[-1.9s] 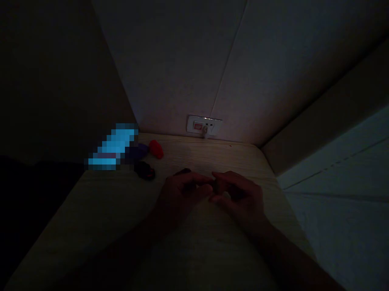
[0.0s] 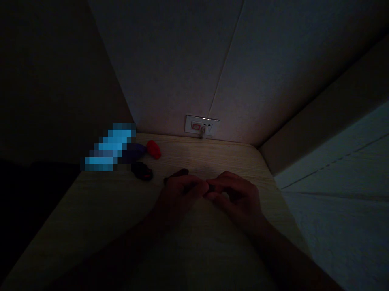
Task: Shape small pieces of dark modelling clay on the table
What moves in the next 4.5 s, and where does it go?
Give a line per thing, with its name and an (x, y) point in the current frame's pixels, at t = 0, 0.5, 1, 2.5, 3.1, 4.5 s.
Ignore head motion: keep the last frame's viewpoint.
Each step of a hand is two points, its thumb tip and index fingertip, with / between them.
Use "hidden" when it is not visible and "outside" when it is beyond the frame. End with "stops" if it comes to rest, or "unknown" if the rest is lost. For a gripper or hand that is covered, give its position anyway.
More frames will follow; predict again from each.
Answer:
small dark clay ball: (210, 187) (210, 187) (210, 182) (208, 191) (210, 188) (194, 167)
left hand: (208, 183)/(210, 192) (208, 179)/(208, 193) (209, 181)/(209, 188) (207, 180)/(202, 205) (209, 184)/(206, 197) (221, 207)/(221, 208)
right hand: (207, 196)/(206, 183) (208, 195)/(208, 183) (210, 192)/(209, 176) (206, 200)/(206, 183) (208, 196)/(207, 180) (196, 172)/(197, 164)

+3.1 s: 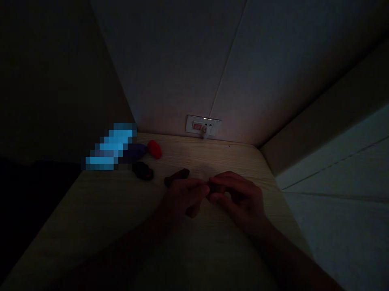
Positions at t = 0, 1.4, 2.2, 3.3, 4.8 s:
small dark clay ball: (212, 188) (196, 167) (195, 173) stops
left hand: (211, 184)/(208, 198) (223, 207)/(222, 209) (219, 199)/(214, 190) (205, 184)/(205, 204) (209, 181)/(214, 205)
right hand: (209, 197)/(208, 181) (197, 172)/(198, 165) (205, 169)/(204, 162) (207, 204)/(206, 192) (212, 191)/(216, 187)

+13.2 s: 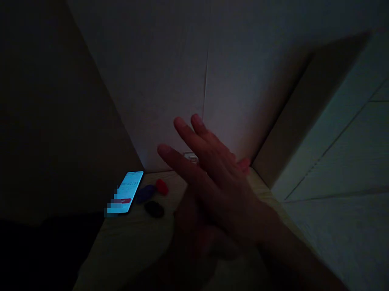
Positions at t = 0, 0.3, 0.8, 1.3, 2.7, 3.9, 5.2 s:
tiny dark clay piece: hidden hidden hidden hidden (210, 163) (211, 157) (210, 155)
right hand: (170, 216)/(156, 155) (129, 287)/(116, 196) (151, 241)/(150, 162) (172, 203)/(169, 145) (208, 171)/(205, 159) (207, 171)/(205, 153) (213, 163)/(206, 152)

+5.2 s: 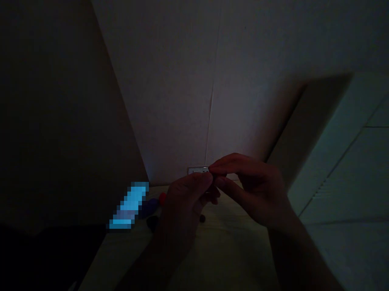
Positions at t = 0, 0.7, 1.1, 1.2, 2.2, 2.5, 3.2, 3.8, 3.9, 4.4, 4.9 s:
small dark clay ball: (202, 218) (202, 218) (202, 218) (203, 218) (205, 219) (208, 219) (218, 240) (206, 235) (204, 236) (201, 239) (205, 237)
tiny dark clay piece: (215, 176) (229, 159) (233, 153) (232, 152) (237, 150) (239, 149) (226, 188) (224, 206) (224, 207) (218, 212) (219, 214)
left hand: (214, 173)/(217, 182) (187, 165)/(198, 172) (208, 209)/(206, 201) (207, 219)/(204, 205) (204, 224)/(203, 210) (204, 220)/(205, 218) (223, 228)/(222, 216) (212, 223)/(219, 226) (212, 223)/(219, 227) (218, 231)/(221, 229) (220, 234)/(222, 232)
right hand: (217, 183)/(211, 174) (228, 162)/(232, 151) (236, 150)/(231, 149) (233, 152)/(229, 147) (233, 151)/(231, 154) (241, 143)/(229, 144) (223, 188)/(222, 187) (221, 207)/(223, 206) (221, 207)/(223, 204) (216, 216)/(216, 210) (220, 213)/(217, 215)

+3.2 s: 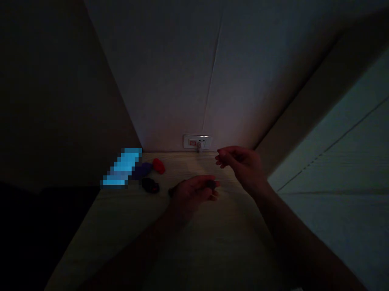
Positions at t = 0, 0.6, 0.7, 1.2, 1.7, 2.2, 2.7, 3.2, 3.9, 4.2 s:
small dark clay ball: (211, 184) (203, 189) (202, 189) (203, 193) (206, 194) (206, 194) (206, 193) (203, 191) (203, 190) (201, 186)
tiny dark clay piece: (222, 154) (217, 172) (217, 172) (210, 178) (211, 178) (212, 181) (214, 179) (217, 175) (215, 176) (212, 185)
left hand: (214, 189)/(214, 179) (203, 185)/(210, 189) (203, 185)/(210, 189) (209, 191)/(212, 191) (210, 194)/(213, 194) (210, 194)/(212, 193) (211, 194)/(212, 193) (207, 190)/(211, 192) (211, 195)/(209, 189) (207, 189)/(204, 185)
right hand: (219, 152)/(218, 152) (214, 172)/(216, 172) (214, 173)/(216, 171) (208, 180)/(208, 176) (212, 177)/(209, 179) (211, 183)/(211, 178) (214, 182)/(213, 177) (217, 172)/(212, 178) (216, 177)/(214, 174) (212, 188)/(211, 184)

